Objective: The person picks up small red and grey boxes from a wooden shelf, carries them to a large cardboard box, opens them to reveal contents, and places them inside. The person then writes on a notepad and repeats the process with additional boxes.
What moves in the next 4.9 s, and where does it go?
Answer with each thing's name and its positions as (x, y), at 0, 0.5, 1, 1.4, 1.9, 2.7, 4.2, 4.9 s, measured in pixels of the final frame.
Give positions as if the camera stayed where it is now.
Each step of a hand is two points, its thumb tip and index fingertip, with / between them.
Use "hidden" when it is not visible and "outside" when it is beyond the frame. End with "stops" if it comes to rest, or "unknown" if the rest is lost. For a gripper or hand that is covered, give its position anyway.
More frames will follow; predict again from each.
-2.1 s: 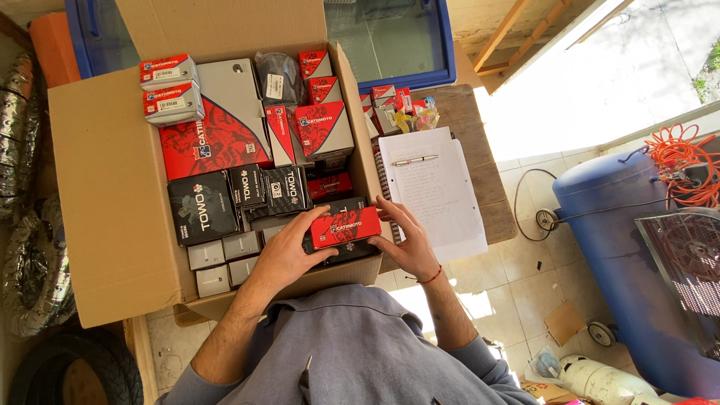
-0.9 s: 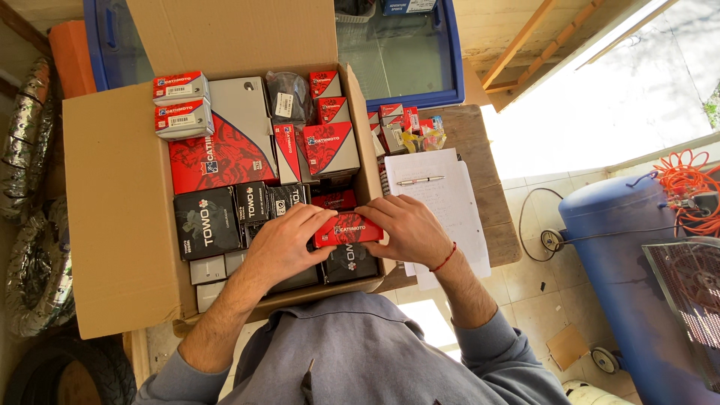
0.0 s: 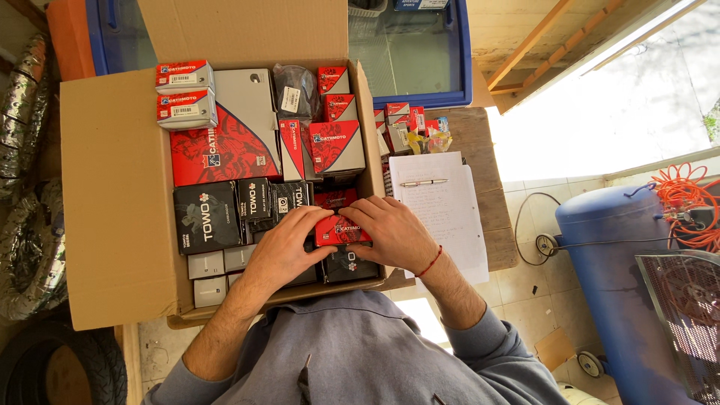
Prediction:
small red Catimoto box: (344, 230) (346, 237) (345, 213) (340, 196) stops
silver pen: (424, 182) (424, 182) (424, 182) (424, 182) (424, 182) (424, 182) (420, 186) (459, 193)
left hand: (330, 249)/(332, 213) (318, 255)/(310, 224) (325, 264)/(327, 253) (315, 242)/(315, 228) (309, 232)/(306, 220) (311, 229)/(310, 218) (390, 258)/(394, 249) (407, 232)/(403, 217)
right hand: (350, 248)/(343, 214) (350, 250)/(345, 222) (353, 229)/(349, 199) (347, 208)/(341, 181) (343, 206)/(337, 184) (355, 186)/(350, 183) (427, 190)/(424, 183) (461, 199)/(461, 194)

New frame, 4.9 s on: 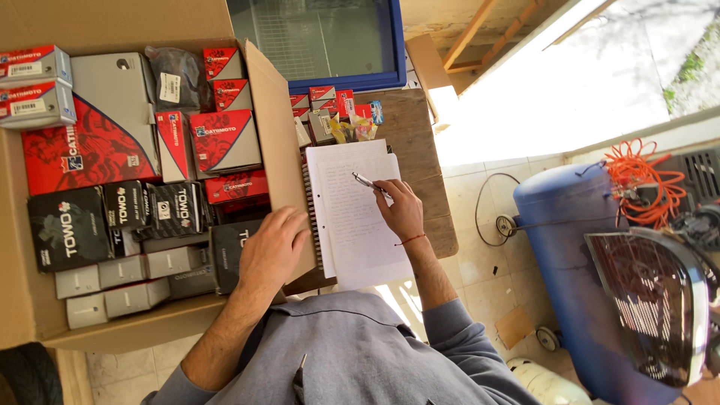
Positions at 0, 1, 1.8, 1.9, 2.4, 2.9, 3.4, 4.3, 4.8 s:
silver pen: (372, 186) (351, 158) (349, 165) (349, 165) (355, 159) (373, 137) (343, 172) stops
left hand: (308, 232)/(306, 216) (350, 246)/(349, 207) stops
right hand: (375, 192)/(374, 186) (340, 158)/(333, 162) (331, 172)/(330, 169) (330, 173)/(330, 170) (333, 167)/(333, 164) (365, 149)/(365, 145) (361, 173)/(359, 166) stops

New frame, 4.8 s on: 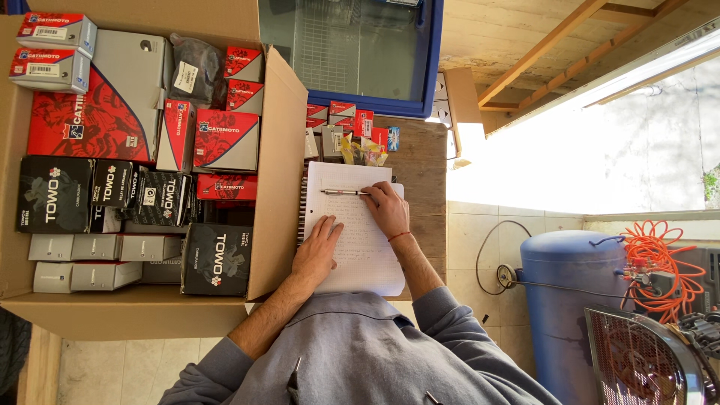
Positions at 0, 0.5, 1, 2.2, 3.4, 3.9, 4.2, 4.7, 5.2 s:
left hand: (334, 267)/(341, 225) (334, 267)/(341, 226) (334, 265)/(340, 224) (320, 252)/(332, 224) (122, 310)/(107, 289) (120, 334)/(82, 297) (107, 347)/(79, 306) outside outside
right hand: (362, 196)/(362, 191) (361, 195)/(363, 189) (363, 212)/(364, 203) (350, 251)/(351, 224) (238, 320)/(226, 301) (231, 316)/(213, 303) (110, 360)/(87, 355) outside outside

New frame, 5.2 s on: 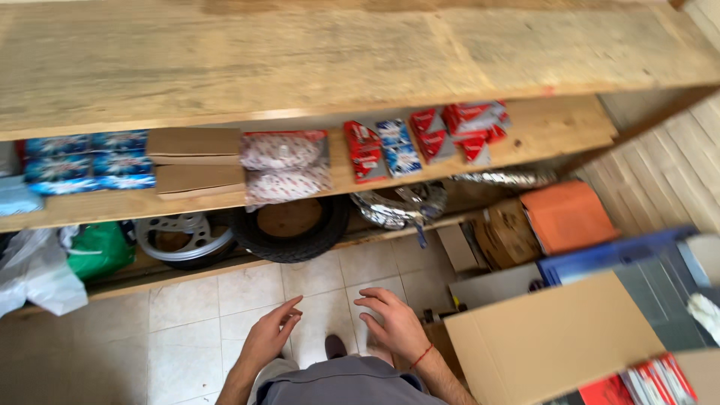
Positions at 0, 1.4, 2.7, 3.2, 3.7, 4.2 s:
left hand: (297, 317)/(301, 298) outside/(20, 230) outside outside outside outside
right hand: (363, 314)/(356, 304) (28, 234)/(20, 231) outside outside outside outside

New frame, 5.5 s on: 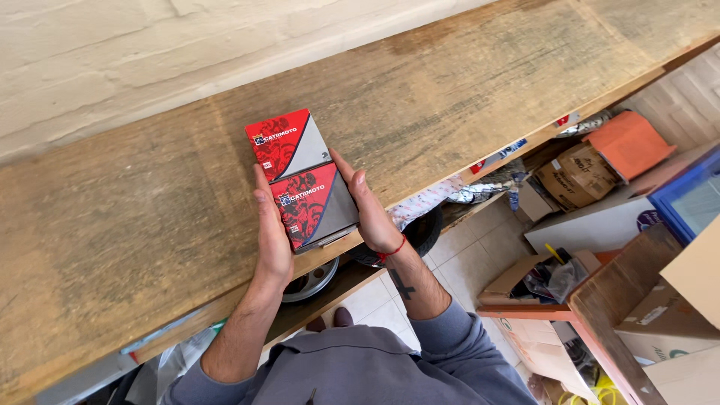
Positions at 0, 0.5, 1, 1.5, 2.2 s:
pair of red and grey Catimoto boxes: (302, 177) (351, 151) (452, 108) (491, 86) (493, 88)
left hand: (259, 190)/(259, 157) (330, 155)/(314, 130) (451, 106)/(421, 93) (486, 87)/(454, 78) (503, 153)/(473, 118)
right hand: (359, 170)/(328, 149) (407, 146)/(373, 128) (512, 96)/(467, 87) (556, 73)/(508, 66) (522, 142)/(521, 108)

